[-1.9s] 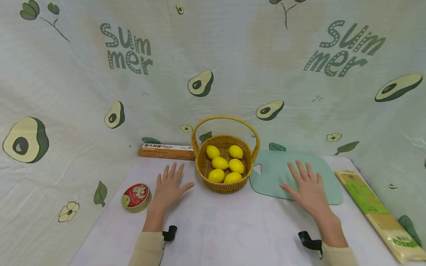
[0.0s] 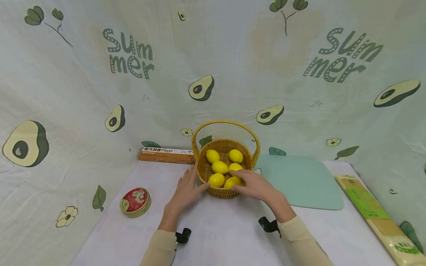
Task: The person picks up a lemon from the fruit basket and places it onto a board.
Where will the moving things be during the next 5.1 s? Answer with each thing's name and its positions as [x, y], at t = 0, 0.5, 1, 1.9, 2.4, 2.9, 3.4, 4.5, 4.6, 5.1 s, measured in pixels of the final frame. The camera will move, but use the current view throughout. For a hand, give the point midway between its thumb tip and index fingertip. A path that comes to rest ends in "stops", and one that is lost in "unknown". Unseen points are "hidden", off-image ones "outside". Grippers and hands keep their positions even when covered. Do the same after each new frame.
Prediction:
yellow lemon: [232, 183] [232, 183] [227, 182] [232, 176] [248, 176] [266, 182] [274, 174] [267, 160] stops
right hand: [231, 182] [229, 181] [228, 185] [231, 178] [246, 178] [266, 184] [278, 174] [272, 160] stops

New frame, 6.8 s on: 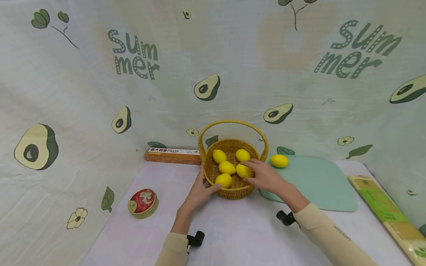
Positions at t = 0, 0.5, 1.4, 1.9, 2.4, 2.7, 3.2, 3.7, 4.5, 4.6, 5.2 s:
yellow lemon: [244, 171] [241, 170] [240, 170] [239, 167] [243, 169] [248, 170] [263, 174] [280, 180] [296, 171] [296, 171] [297, 164]
right hand: [244, 173] [240, 171] [241, 170] [241, 169] [244, 168] [250, 170] [264, 175] [281, 180] [300, 173] [300, 171] [302, 164]

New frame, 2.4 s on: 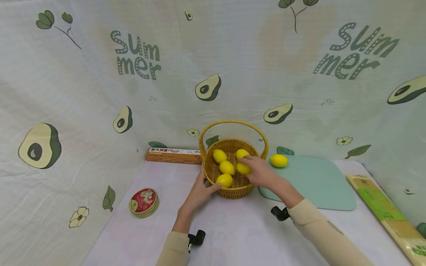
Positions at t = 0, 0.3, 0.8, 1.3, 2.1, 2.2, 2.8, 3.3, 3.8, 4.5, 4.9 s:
yellow lemon: [244, 168] [249, 169] [263, 173] [280, 180] [295, 171] [296, 170] [297, 163] [297, 163] [298, 168] stops
right hand: [245, 168] [250, 170] [264, 174] [281, 180] [299, 173] [300, 171] [302, 164] [304, 163] [303, 165] [290, 172] [271, 177]

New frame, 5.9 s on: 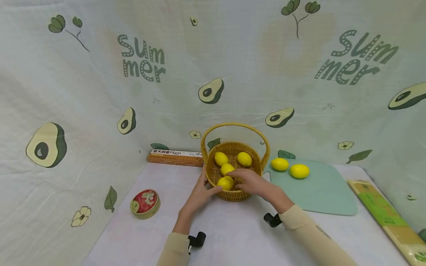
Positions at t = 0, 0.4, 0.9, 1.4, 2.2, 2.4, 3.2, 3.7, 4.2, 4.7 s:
yellow lemon: [226, 183] [225, 184] [224, 183] [227, 182] [242, 178] [247, 177] [274, 178] [295, 182] [308, 182] [316, 176]
right hand: [232, 183] [227, 184] [224, 186] [225, 184] [244, 178] [248, 178] [275, 179] [298, 183] [313, 184] [323, 177]

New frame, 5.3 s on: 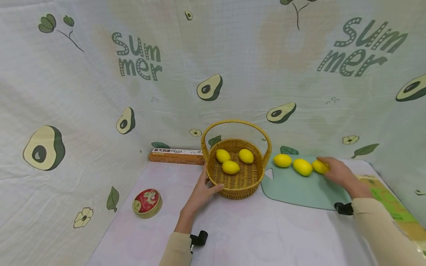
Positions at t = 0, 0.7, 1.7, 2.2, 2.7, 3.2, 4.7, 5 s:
right hand: [328, 168] [329, 166] [286, 173] [261, 176] [242, 177] [234, 175] [232, 175] [235, 173]

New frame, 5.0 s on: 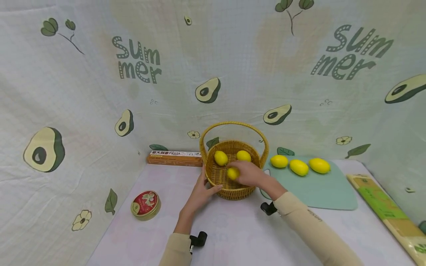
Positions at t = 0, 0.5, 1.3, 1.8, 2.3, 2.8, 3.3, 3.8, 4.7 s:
yellow lemon: [234, 173] [244, 174] [265, 173] [278, 176] [278, 177] [278, 176] [277, 171] [278, 166] [278, 166]
right hand: [233, 173] [243, 175] [265, 175] [279, 178] [280, 178] [281, 177] [277, 174] [262, 175] [240, 167]

